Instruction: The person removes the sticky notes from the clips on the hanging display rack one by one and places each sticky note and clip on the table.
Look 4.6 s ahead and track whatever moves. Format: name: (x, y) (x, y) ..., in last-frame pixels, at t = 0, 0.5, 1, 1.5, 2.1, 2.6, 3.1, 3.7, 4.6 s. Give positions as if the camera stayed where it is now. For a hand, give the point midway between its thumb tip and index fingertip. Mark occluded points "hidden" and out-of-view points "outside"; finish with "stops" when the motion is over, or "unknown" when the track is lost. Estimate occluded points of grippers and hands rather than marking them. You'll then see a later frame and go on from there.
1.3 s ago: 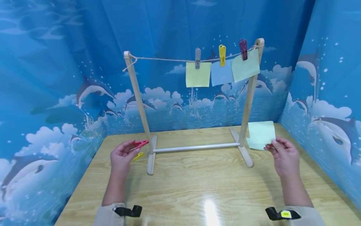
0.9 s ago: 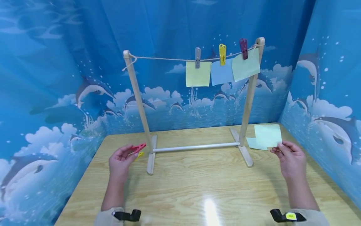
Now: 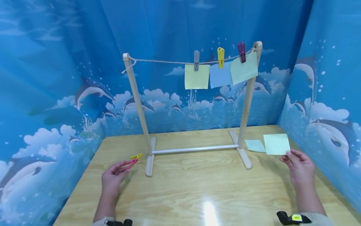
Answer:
red clothespin: (131, 164) (125, 164) (123, 164) (125, 164) stops
left hand: (126, 166) (121, 167) (120, 166) (121, 167) (122, 167) (121, 167) (121, 166) (120, 160) (126, 152)
right hand: (288, 152) (290, 151) (287, 150) (285, 150) (283, 151) (286, 152) (284, 150) (275, 144) (263, 140)

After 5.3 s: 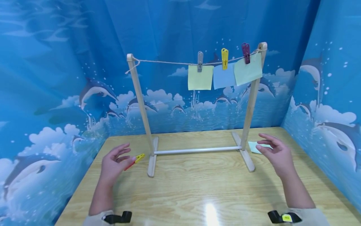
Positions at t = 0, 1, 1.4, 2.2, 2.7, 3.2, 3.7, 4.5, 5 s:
left hand: (131, 150) (140, 144) (148, 142) (162, 133) (168, 125) (173, 114) (177, 103) (187, 82) (194, 72)
right hand: (259, 140) (252, 138) (246, 136) (239, 129) (237, 124) (232, 118) (229, 113) (219, 105) (214, 102)

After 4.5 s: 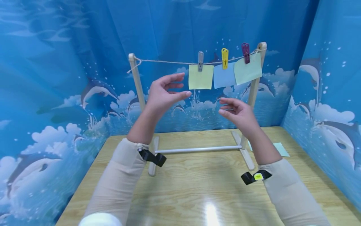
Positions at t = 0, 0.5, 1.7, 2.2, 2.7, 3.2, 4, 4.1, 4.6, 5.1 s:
gray clothespin: (200, 62) (200, 62) (200, 62) (201, 63) (201, 69) (197, 62) (190, 66) (189, 69) (185, 80) (180, 90)
yellow sticky note: (201, 77) (201, 77) (201, 77) (202, 79) (204, 82) (202, 89) (205, 99) (205, 101) (206, 108) (211, 113)
left hand: (187, 82) (194, 72) (200, 55) (203, 56) (201, 62) (193, 55) (187, 61) (185, 64) (180, 76) (176, 88)
right hand: (220, 104) (214, 101) (206, 90) (208, 89) (212, 91) (210, 96) (213, 106) (213, 108) (214, 114) (220, 119)

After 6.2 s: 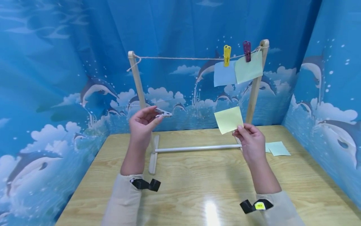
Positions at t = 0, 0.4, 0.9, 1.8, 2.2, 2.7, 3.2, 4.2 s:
gray clothespin: (164, 114) (161, 122) (157, 128) (143, 139) (135, 144) (128, 151) (126, 155) (119, 165)
yellow sticky note: (229, 120) (236, 124) (246, 126) (262, 133) (269, 135) (277, 138) (285, 141) (290, 142)
left hand: (158, 111) (156, 121) (151, 127) (137, 138) (129, 144) (122, 150) (121, 155) (115, 166)
right hand: (239, 126) (245, 129) (256, 133) (273, 141) (279, 142) (287, 145) (295, 148) (301, 149)

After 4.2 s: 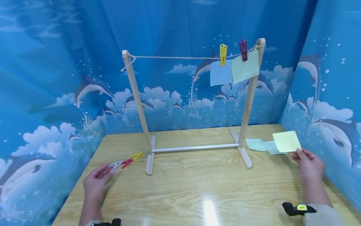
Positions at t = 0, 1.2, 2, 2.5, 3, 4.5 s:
gray clothespin: (115, 166) (113, 174) stops
yellow sticky note: (287, 141) (293, 146) (292, 150) stops
left hand: (111, 168) (108, 176) (108, 176) (105, 176) (110, 169) (132, 148)
right hand: (297, 148) (303, 153) (304, 153) (295, 149) (291, 146) (271, 135)

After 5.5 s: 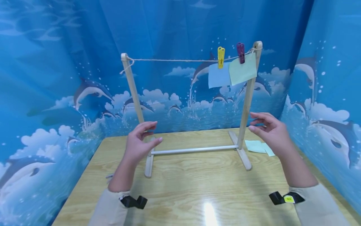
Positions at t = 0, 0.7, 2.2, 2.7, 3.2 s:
left hand: (159, 130) (174, 111) (210, 67) (218, 52) (224, 52)
right hand: (251, 120) (241, 110) (231, 89) (228, 84) (230, 85)

